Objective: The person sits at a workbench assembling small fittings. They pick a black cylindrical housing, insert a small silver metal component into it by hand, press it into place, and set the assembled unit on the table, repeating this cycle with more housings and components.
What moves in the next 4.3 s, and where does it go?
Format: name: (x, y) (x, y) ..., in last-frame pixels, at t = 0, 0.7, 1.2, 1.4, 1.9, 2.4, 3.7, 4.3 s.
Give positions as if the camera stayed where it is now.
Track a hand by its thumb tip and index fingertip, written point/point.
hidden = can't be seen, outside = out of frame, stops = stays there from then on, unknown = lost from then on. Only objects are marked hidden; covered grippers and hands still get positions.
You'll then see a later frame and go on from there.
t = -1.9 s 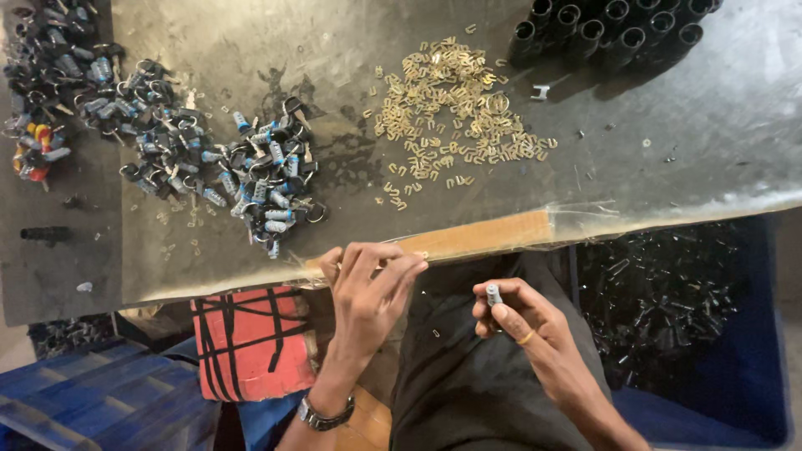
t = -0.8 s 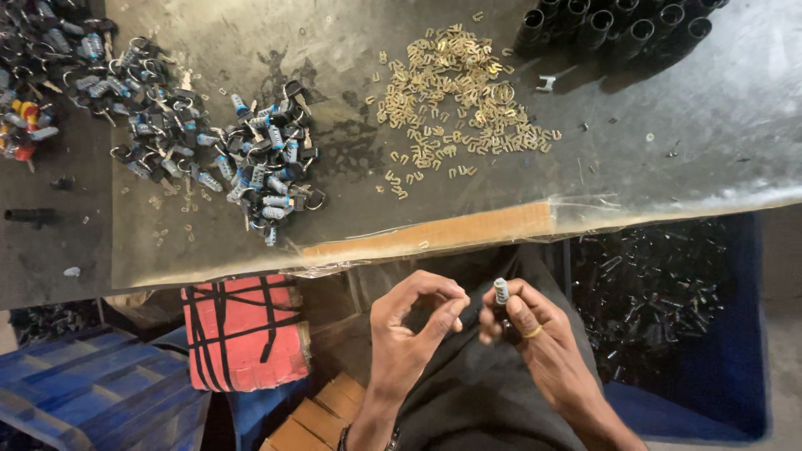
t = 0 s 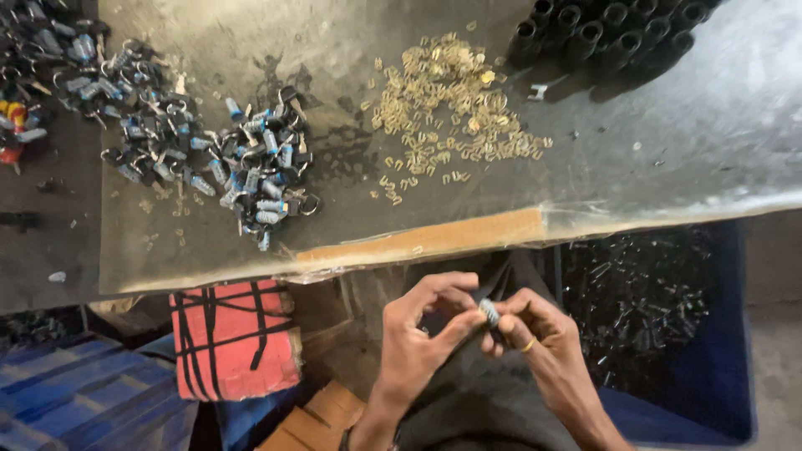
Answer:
silver and blue lock cylinder with key: (489, 312) (456, 304) (453, 280) (456, 276) (469, 278) (459, 311) hidden hidden
black cylindrical housing: (670, 51) (676, 43) outside (781, 136) (640, 250) (574, 306) (580, 311) hidden
left hand: (477, 316)/(472, 300) (455, 307)/(453, 303) (449, 285)/(452, 279) (451, 281)/(462, 271) (454, 285)/(480, 263) (432, 317)/(452, 343) (561, 338)/(555, 305) (300, 208)/(298, 193)
right hand: (502, 320)/(492, 321) (657, 56)/(694, 54) outside (780, 152)/(778, 109) (687, 229)/(624, 227) (608, 261)/(574, 275) (603, 273)/(599, 291) (588, 271)/(580, 265)

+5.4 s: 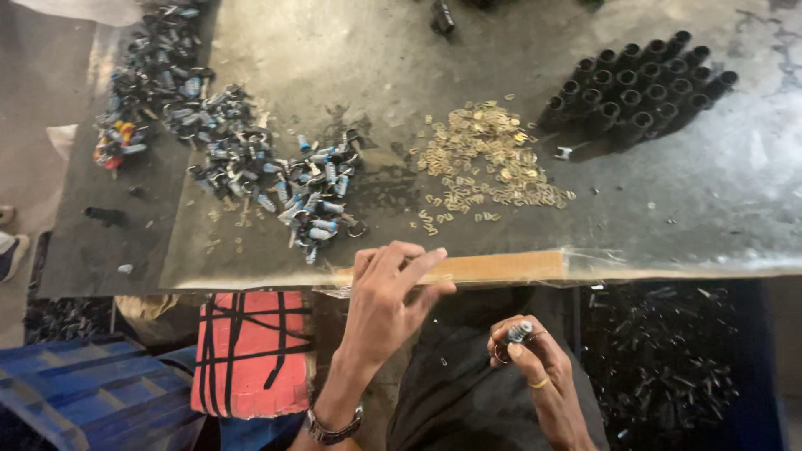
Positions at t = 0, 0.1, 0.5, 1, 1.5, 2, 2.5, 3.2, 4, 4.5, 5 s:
silver and blue lock cylinder with key: (519, 332) (530, 331) (514, 342) (520, 346) (511, 346) (515, 320) (535, 359) (476, 333) (484, 313) (517, 343) (532, 353)
black cylindrical housing: (633, 129) (633, 129) (633, 129) (633, 129) (633, 129) (633, 129) (633, 129) (633, 129) (566, 328) (555, 346) (568, 352)
left hand: (450, 292)/(442, 261) (454, 301)/(450, 269) (458, 327)/(455, 320) (491, 346)/(489, 337) (495, 345)/(489, 338) (500, 318)/(495, 305) (535, 352)/(531, 336) (476, 336)/(475, 328) (464, 321)/(478, 356) (506, 349)/(501, 376) (515, 368)/(497, 363)
right hand: (516, 344)/(499, 341) (522, 345)/(503, 340) (513, 353)/(497, 339) (529, 358)/(520, 355) (522, 362)/(519, 360) (520, 336)/(525, 338) (522, 385)/(542, 357) (630, 143)/(659, 121) (591, 334)/(570, 319) (575, 335)/(565, 332) (570, 342)/(571, 339)

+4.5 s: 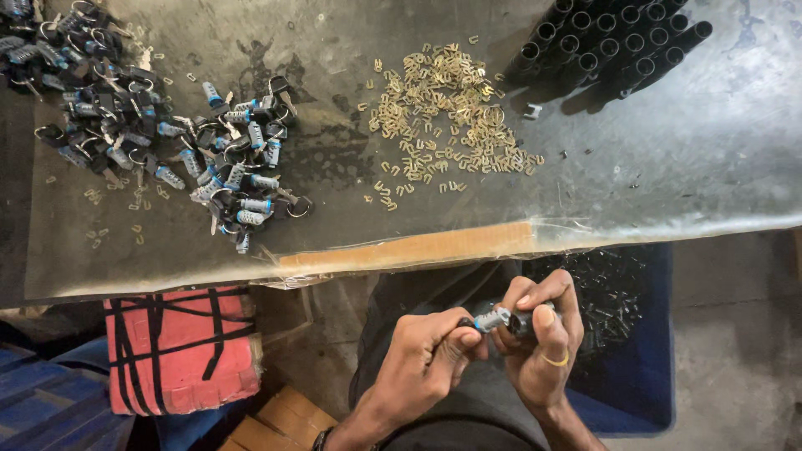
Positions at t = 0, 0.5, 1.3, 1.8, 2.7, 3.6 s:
silver and blue lock cylinder with key: hidden hidden hidden (479, 267) (497, 307) (486, 293)
left hand: (479, 330)/(472, 354) (485, 343)/(468, 342) (310, 220)/(305, 192) (453, 324)/(442, 310) (408, 274)/(402, 266) (450, 295)/(452, 288)
right hand: (547, 309)/(533, 303) (540, 314)/(537, 309) (648, 298)/(643, 300) (484, 288)/(433, 287) (503, 313)/(470, 313) (495, 303)/(475, 296)

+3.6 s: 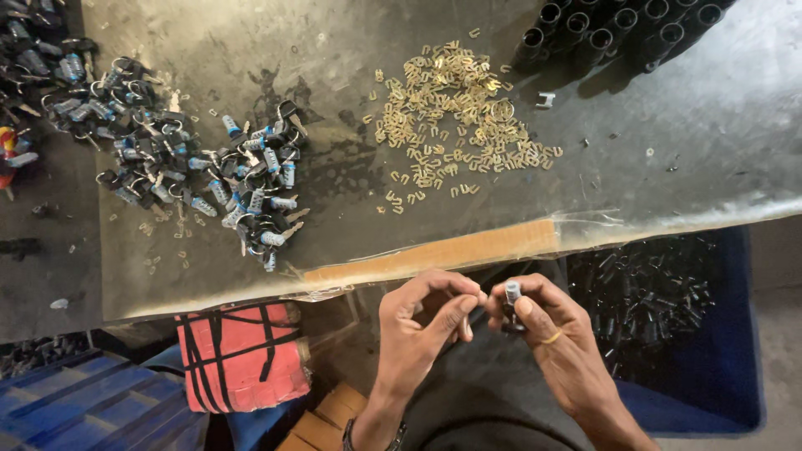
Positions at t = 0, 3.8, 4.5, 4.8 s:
silver and blue lock cylinder with key: (513, 294) hidden (459, 251) (453, 248)
left hand: (471, 300)/(472, 292) (457, 249)/(466, 236) (441, 272)/(458, 252) (439, 288)/(452, 298)

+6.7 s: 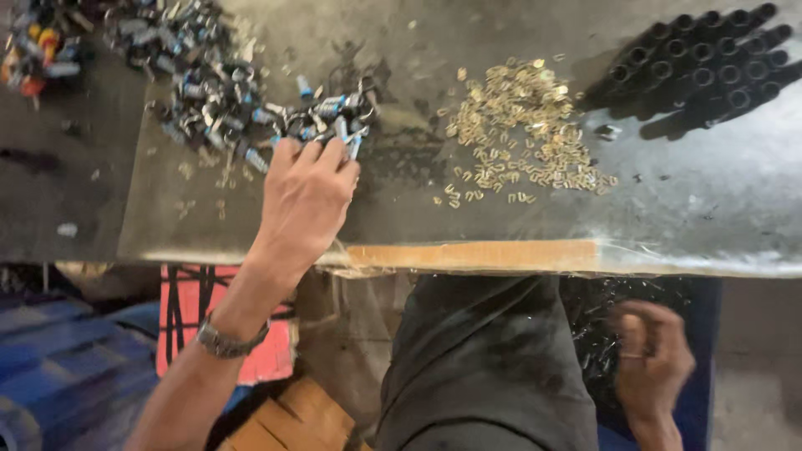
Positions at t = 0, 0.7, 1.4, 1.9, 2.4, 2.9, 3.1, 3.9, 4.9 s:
silver and blue lock cylinder with key: hidden hidden (500, 327) (520, 310) (531, 297) (541, 306) (543, 308) (546, 312) (498, 315)
black cylindrical housing: (721, 108) (721, 108) (721, 108) (721, 108) (721, 108) (721, 108) (721, 108) (721, 108) (750, 115)
left hand: (355, 179)/(351, 176) (408, 195)/(387, 157) (477, 258)/(464, 206) (486, 282)/(462, 218) (498, 310)/(498, 297) (514, 303)/(512, 293) (525, 307)/(526, 295) (535, 315)/(532, 297) (499, 319)/(498, 314)
right hand: (630, 311)/(632, 308) (467, 282)/(474, 259) (492, 334)/(489, 335) (534, 317)/(501, 319) (541, 310)/(510, 302) (540, 318)/(540, 322) (549, 321)/(540, 323) (551, 327)/(541, 326) (727, 139)/(771, 115)

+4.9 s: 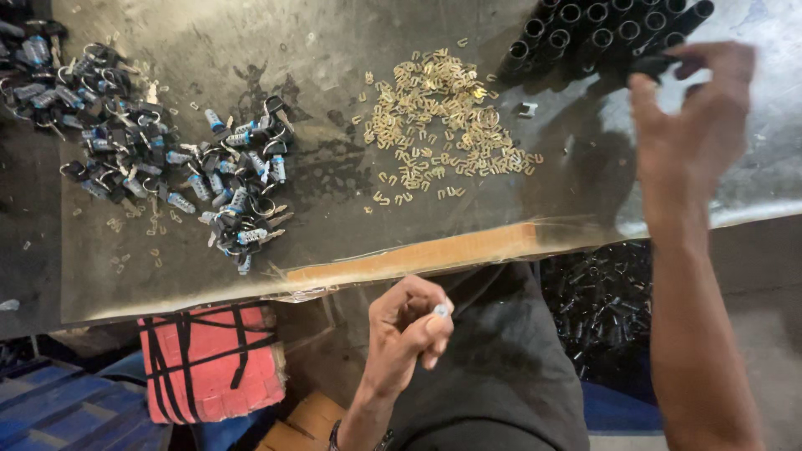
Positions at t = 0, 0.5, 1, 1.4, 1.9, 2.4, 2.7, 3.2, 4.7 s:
silver and blue lock cylinder with key: (441, 312) (461, 309) (493, 322) (510, 325) (529, 332) (532, 324) (533, 326) (491, 270) (416, 219)
black cylindrical housing: (653, 66) (583, 294) (548, 329) (538, 325) (564, 332) (558, 327) (559, 328) (515, 269) (541, 220)
left hand: (440, 316)/(443, 310) (439, 309)/(478, 293) (469, 326)/(479, 366) (500, 337)/(477, 342) (504, 345)/(491, 342) (516, 328)/(505, 361) (515, 335)/(498, 356) (473, 281)/(482, 324) (403, 231)/(406, 211)
right hand: (640, 93)/(674, 62) (611, 304)/(585, 283) (572, 310)/(555, 307) (557, 305)/(550, 306) (570, 313)/(564, 318) (581, 308)/(558, 308) (580, 305)/(558, 312) (528, 239)/(509, 252) (533, 196)/(525, 208)

